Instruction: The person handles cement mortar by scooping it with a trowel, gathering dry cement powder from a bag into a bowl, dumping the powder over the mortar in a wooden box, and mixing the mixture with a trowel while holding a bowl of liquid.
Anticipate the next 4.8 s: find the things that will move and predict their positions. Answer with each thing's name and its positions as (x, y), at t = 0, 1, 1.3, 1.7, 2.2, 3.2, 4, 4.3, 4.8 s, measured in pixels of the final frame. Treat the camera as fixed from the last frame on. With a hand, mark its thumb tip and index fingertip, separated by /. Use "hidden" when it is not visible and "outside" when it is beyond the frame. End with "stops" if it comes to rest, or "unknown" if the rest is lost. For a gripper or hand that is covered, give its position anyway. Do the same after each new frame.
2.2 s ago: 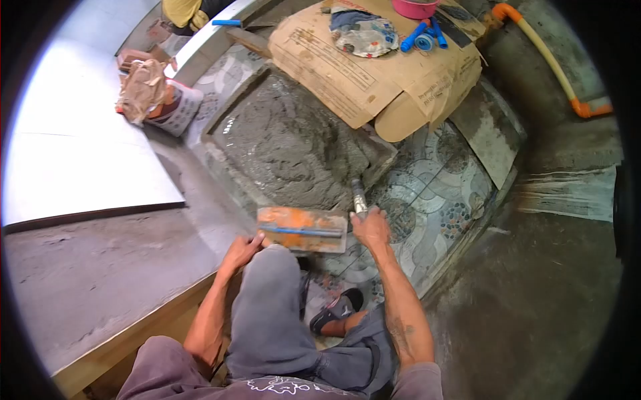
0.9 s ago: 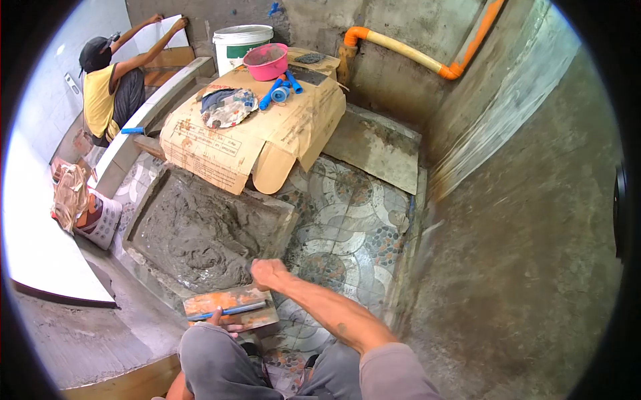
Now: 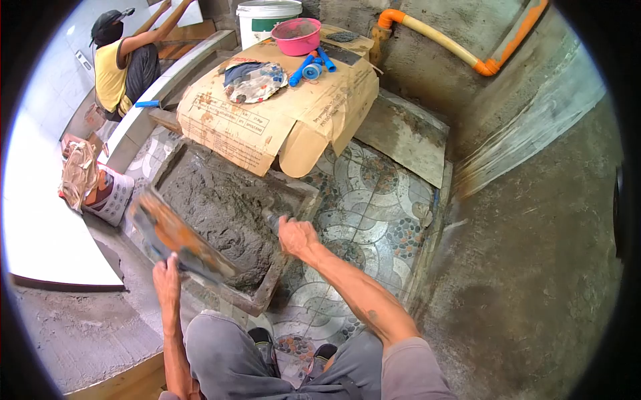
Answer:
pointed masonry trowel: (271, 217) (237, 251) (248, 219) (268, 227) (259, 221) (233, 243) (228, 238) (230, 207) (241, 221)
rectangular plastering float with blue handle: (182, 238) (170, 265) (167, 269) (176, 262) (168, 258) (167, 270) (165, 271) (162, 269) (155, 263)
left hand: (172, 257)/(174, 265) (154, 265)/(165, 264) (152, 270)/(165, 273) (162, 264)/(175, 269) (156, 260)/(169, 264) (161, 267)/(168, 262) (157, 267)/(162, 258) (155, 267)/(160, 257) (152, 266)/(158, 255)
right hand: (286, 237)/(288, 219) (253, 277)/(259, 266) (272, 226)/(268, 218) (283, 240)/(287, 236) (274, 242)/(275, 225) (245, 265)/(254, 256) (236, 261)/(243, 246) (236, 234)/(242, 221) (249, 255)/(256, 250)

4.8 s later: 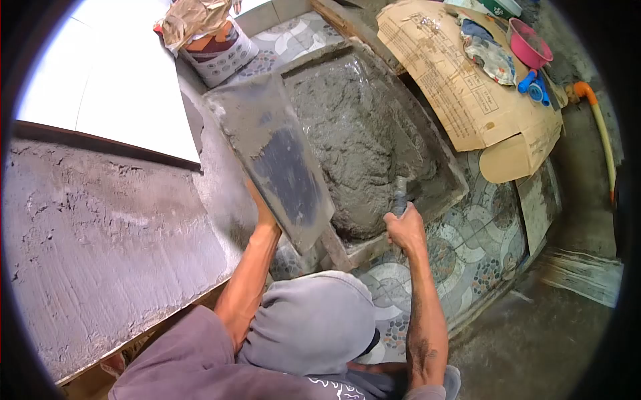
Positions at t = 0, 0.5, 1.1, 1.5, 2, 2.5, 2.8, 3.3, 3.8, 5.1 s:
pointed masonry trowel: (403, 175) (377, 175) (365, 165) (330, 155) (432, 126) (401, 171) (436, 121) (430, 168) (388, 213) (401, 201)
rectangular plastering float with blue handle: (270, 162) (285, 177) (288, 174) (318, 153) (313, 146) (311, 160) (310, 162) (326, 150) hidden hidden
left hand: (265, 165)/(278, 154) (276, 171)/(290, 161) (284, 166)/(300, 157) (323, 140)/(344, 135) (313, 137)/(337, 131) (298, 147)/(324, 140) (293, 151)/(319, 142) (304, 126)/(342, 118) unknown
right hand: (391, 216)/(398, 215) (372, 204)/(371, 205) (366, 211)/(365, 210) (332, 219)/(353, 199) (391, 193)/(412, 180) (396, 212)/(408, 207) (409, 192)/(423, 185) (412, 218)/(424, 203) (416, 238)/(423, 220) (436, 240)/(431, 241)

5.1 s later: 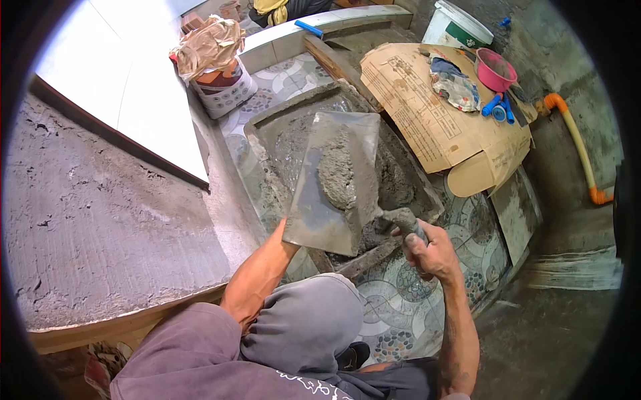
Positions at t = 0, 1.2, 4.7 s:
pointed masonry trowel: (376, 208) (390, 243) (368, 203)
right hand: (404, 234)/(403, 239) (426, 268)/(427, 242) (367, 239)/(374, 241)

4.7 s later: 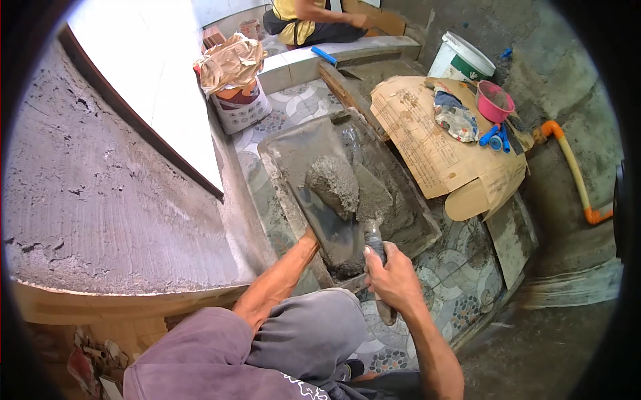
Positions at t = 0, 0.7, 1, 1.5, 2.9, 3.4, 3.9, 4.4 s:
pointed masonry trowel: (373, 220) (395, 223) (394, 210) (391, 210) (358, 259) (348, 260) (341, 237) (375, 203)
rectangular plastering float with blue handle: hidden (341, 200) (345, 203) (343, 203) (335, 202) (335, 217) (334, 231) (329, 224)
right hand: (370, 251)/(376, 255) (391, 264)/(407, 241) (391, 270)/(410, 242) (387, 267)/(402, 248) (392, 290)/(401, 273) (385, 295)/(393, 278) (368, 269)/(374, 255) (378, 230)/(390, 221)

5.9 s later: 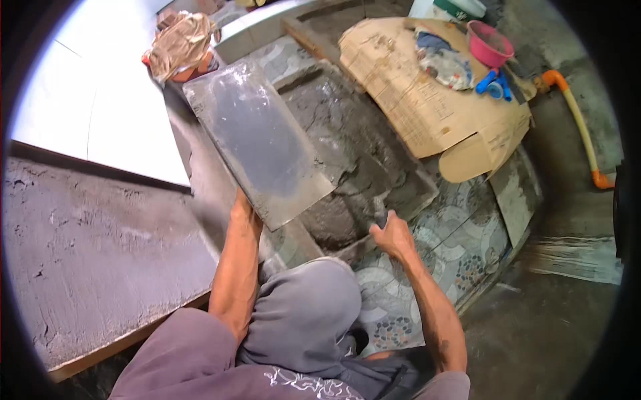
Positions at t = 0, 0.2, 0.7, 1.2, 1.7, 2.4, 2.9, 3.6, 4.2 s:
pointed masonry trowel: (377, 205) (393, 202) (393, 217) (393, 217) (393, 217) (393, 217) hidden hidden hidden
rectangular plastering float with blue handle: (258, 143) (277, 109) (398, 49) (459, 52) (463, 47) (461, 55) (461, 55) hidden hidden
pink plastic bowl: (490, 44) (490, 44) (490, 44) (490, 44) (490, 44) (483, 36) outside outside outside
left hand: (252, 149)/(271, 141) (269, 111)/(288, 106) (389, 43)/(415, 47) (437, 40)/(443, 49) (436, 38)/(433, 52) (379, 231)/(362, 216) (207, 385)/(205, 355) outside outside
right hand: (374, 227)/(389, 218) (385, 224)/(391, 231) (448, 182)/(444, 183) (454, 188)/(462, 183) (533, 78)/(524, 77) (505, 37)/(502, 40) outside outside outside

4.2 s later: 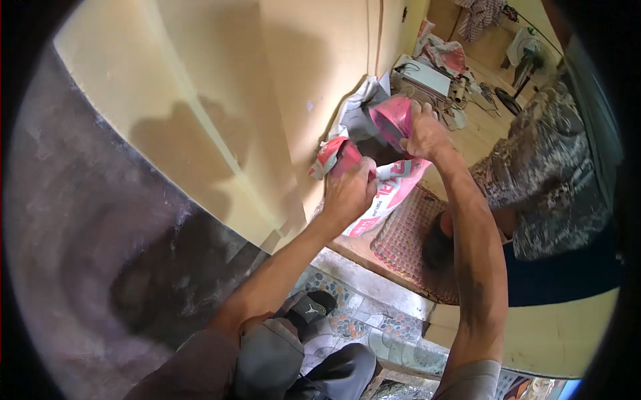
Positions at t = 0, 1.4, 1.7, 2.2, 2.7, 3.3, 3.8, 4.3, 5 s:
pink plastic bowl: (394, 120) (383, 136) (386, 143) (380, 140) (380, 145) (383, 149) (380, 148) (401, 146) (385, 151)
left hand: (375, 181)/(371, 171) (340, 171)/(328, 159) (348, 164)/(329, 159) (351, 159)/(332, 159) (337, 155)/(344, 151) (353, 161)/(346, 153) (348, 157)/(346, 150) (344, 154)/(349, 150) (350, 154)/(353, 152)
right hand: (406, 141)/(417, 105) (380, 151)/(398, 118) (385, 152)/(399, 125) (370, 140)/(394, 142) (374, 150)/(397, 147) (382, 152)/(391, 155) (392, 148)/(395, 162) (397, 137)/(419, 152) (391, 154)/(401, 156)

